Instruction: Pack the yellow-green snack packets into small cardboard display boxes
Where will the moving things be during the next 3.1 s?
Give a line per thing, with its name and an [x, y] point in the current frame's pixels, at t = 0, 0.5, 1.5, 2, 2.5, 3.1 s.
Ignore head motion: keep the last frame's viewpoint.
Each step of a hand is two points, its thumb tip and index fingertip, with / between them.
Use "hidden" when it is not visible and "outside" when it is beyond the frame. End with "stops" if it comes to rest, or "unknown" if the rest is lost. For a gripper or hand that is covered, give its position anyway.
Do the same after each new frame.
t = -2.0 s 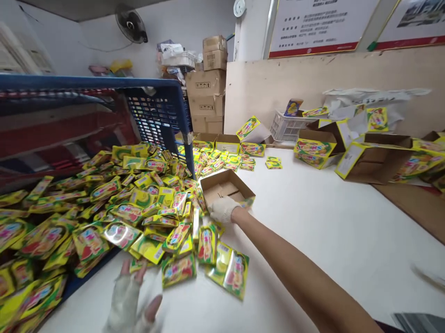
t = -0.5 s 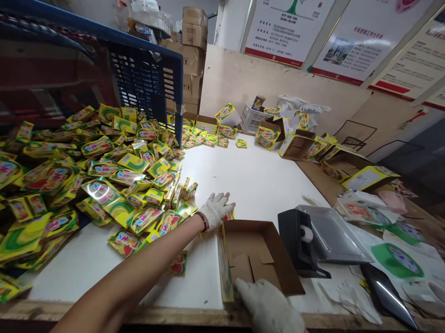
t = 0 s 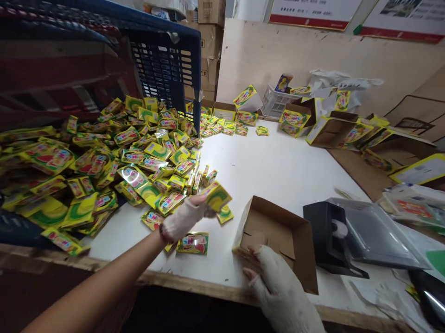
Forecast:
stack of yellow-green snack packets: [218, 197] [223, 252] [205, 259] [209, 267] [203, 256] [192, 263]
left hand: [209, 194]/[224, 191] [195, 258]/[204, 243] [192, 253]/[193, 242] [166, 238]/[166, 229] [183, 227]/[187, 236] [187, 223]/[186, 212]
right hand: [251, 267]/[244, 249] [226, 265]/[220, 246] [226, 273]/[216, 273] [215, 264]/[210, 252] [202, 242]/[206, 230] [205, 273]/[191, 254]

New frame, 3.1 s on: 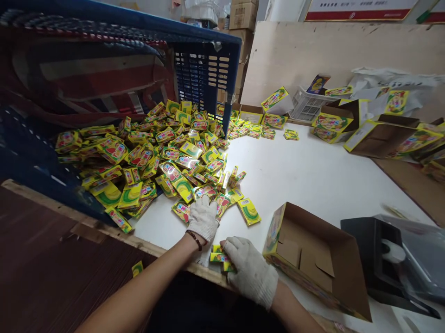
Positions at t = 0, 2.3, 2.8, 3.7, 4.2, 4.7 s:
open cardboard display box: [316, 259] [316, 259] [316, 259] [304, 256] stops
stack of yellow-green snack packets: [221, 256] [250, 244] [246, 244] [361, 251] [322, 244] [325, 248]
left hand: [216, 218]/[215, 207] [235, 274]/[240, 221] unknown
right hand: [233, 268]/[219, 247] [229, 263]/[252, 223] [218, 274]/[234, 224] [286, 258]/[284, 253] [278, 233]/[274, 231] [279, 238]/[272, 233]

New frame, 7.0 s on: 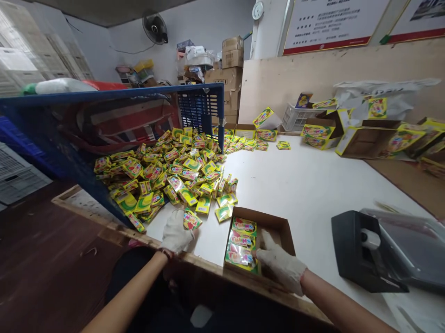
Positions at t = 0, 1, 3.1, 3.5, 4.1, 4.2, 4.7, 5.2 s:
open cardboard display box: [270, 246] [259, 245] stops
yellow-green snack packet: [191, 220] [207, 231] [269, 271] stops
yellow-green snack packet: hidden hidden [209, 203] [209, 203] [205, 201] [205, 197] [267, 223] hidden
left hand: [195, 226]/[186, 208] [183, 219]/[190, 212] [237, 271]/[239, 269] [252, 286]/[245, 268] [203, 206]/[204, 203] [205, 201]/[205, 200] [254, 273]/[253, 263] [222, 216]/[222, 208]

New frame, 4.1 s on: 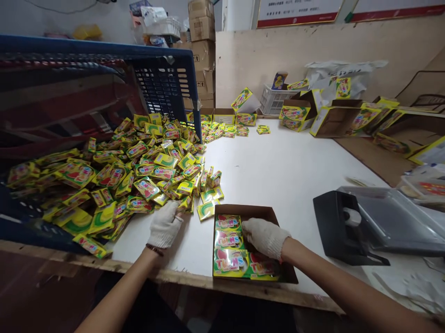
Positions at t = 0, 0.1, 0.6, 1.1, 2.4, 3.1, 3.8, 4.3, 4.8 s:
yellow-green snack packet: [184, 204] [182, 202] [257, 221] hidden hidden hidden hidden hidden hidden
yellow-green snack packet: [206, 210] [206, 210] [206, 210] [210, 206] [206, 198] [221, 207] [261, 241] [259, 244] [261, 245]
yellow-green snack packet: hidden hidden hidden hidden hidden hidden [192, 204] [192, 216] [218, 204]
left hand: [182, 210]/[184, 205] [183, 206]/[183, 204] [250, 285]/[247, 271] [207, 216]/[206, 207] [203, 205]/[209, 199] [213, 206]/[208, 205] [195, 210]/[187, 205] [201, 218]/[189, 209] [214, 212]/[211, 200]
right hand: [248, 234]/[244, 236] [238, 229]/[236, 237] [259, 218]/[249, 212] unknown

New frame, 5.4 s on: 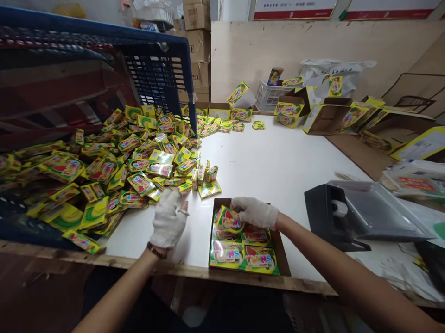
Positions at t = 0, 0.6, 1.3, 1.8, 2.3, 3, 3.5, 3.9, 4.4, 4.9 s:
yellow-green snack packet: [184, 187] [181, 185] [226, 210] stops
yellow-green snack packet: hidden hidden hidden [194, 176] [200, 184] [244, 201] [250, 218] [248, 218] [251, 216] hidden
yellow-green snack packet: hidden hidden [219, 173] [219, 173] [219, 173] [219, 173] [219, 173] [219, 173] [214, 172] [249, 208]
yellow-green snack packet: hidden hidden hidden hidden hidden [215, 182] [215, 182] [215, 182] [210, 181] [189, 218]
left hand: [188, 202]/[189, 196] [184, 187]/[181, 189] [232, 234]/[227, 238] [201, 182]/[193, 174] [195, 181]/[190, 178] [235, 215]/[231, 203] [252, 256]/[238, 243] [235, 219]/[234, 220] [206, 181]/[208, 179] [183, 217]/[182, 210]
right hand: [236, 217]/[231, 213] [230, 227]/[229, 226] [233, 207]/[229, 208] [230, 211]/[226, 210] [224, 222]/[216, 215] [252, 198]/[245, 197] [251, 215]/[245, 209] [252, 228]/[245, 222] [226, 178]/[219, 172] [250, 194]/[243, 200]

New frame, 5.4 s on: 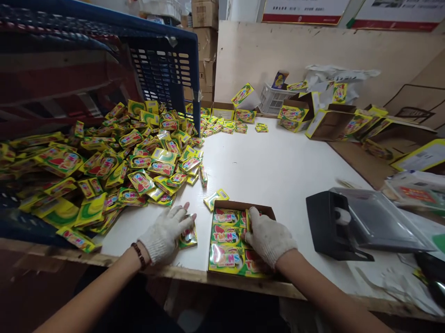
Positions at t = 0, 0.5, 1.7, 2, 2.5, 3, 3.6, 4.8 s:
yellow-green snack packet: [188, 236] [181, 220] [256, 263] [261, 264] stops
yellow-green snack packet: [216, 199] [216, 199] [220, 196] [211, 190] [259, 237] stops
yellow-green snack packet: hidden hidden hidden hidden [178, 185] [199, 195] [226, 209] [225, 213]
yellow-green snack packet: hidden hidden hidden hidden hidden hidden [203, 175] [226, 190]
left hand: [178, 229]/[194, 218] [181, 227]/[176, 221] [205, 206]/[214, 197] [208, 199]/[209, 193] [189, 191]/[186, 183] unknown
right hand: [247, 233]/[251, 216] [238, 237]/[231, 239] [257, 265]/[250, 257] [246, 214]/[236, 210] [262, 228]/[258, 230] [242, 221]/[238, 223] [234, 206]/[229, 205] [243, 210]/[237, 194]

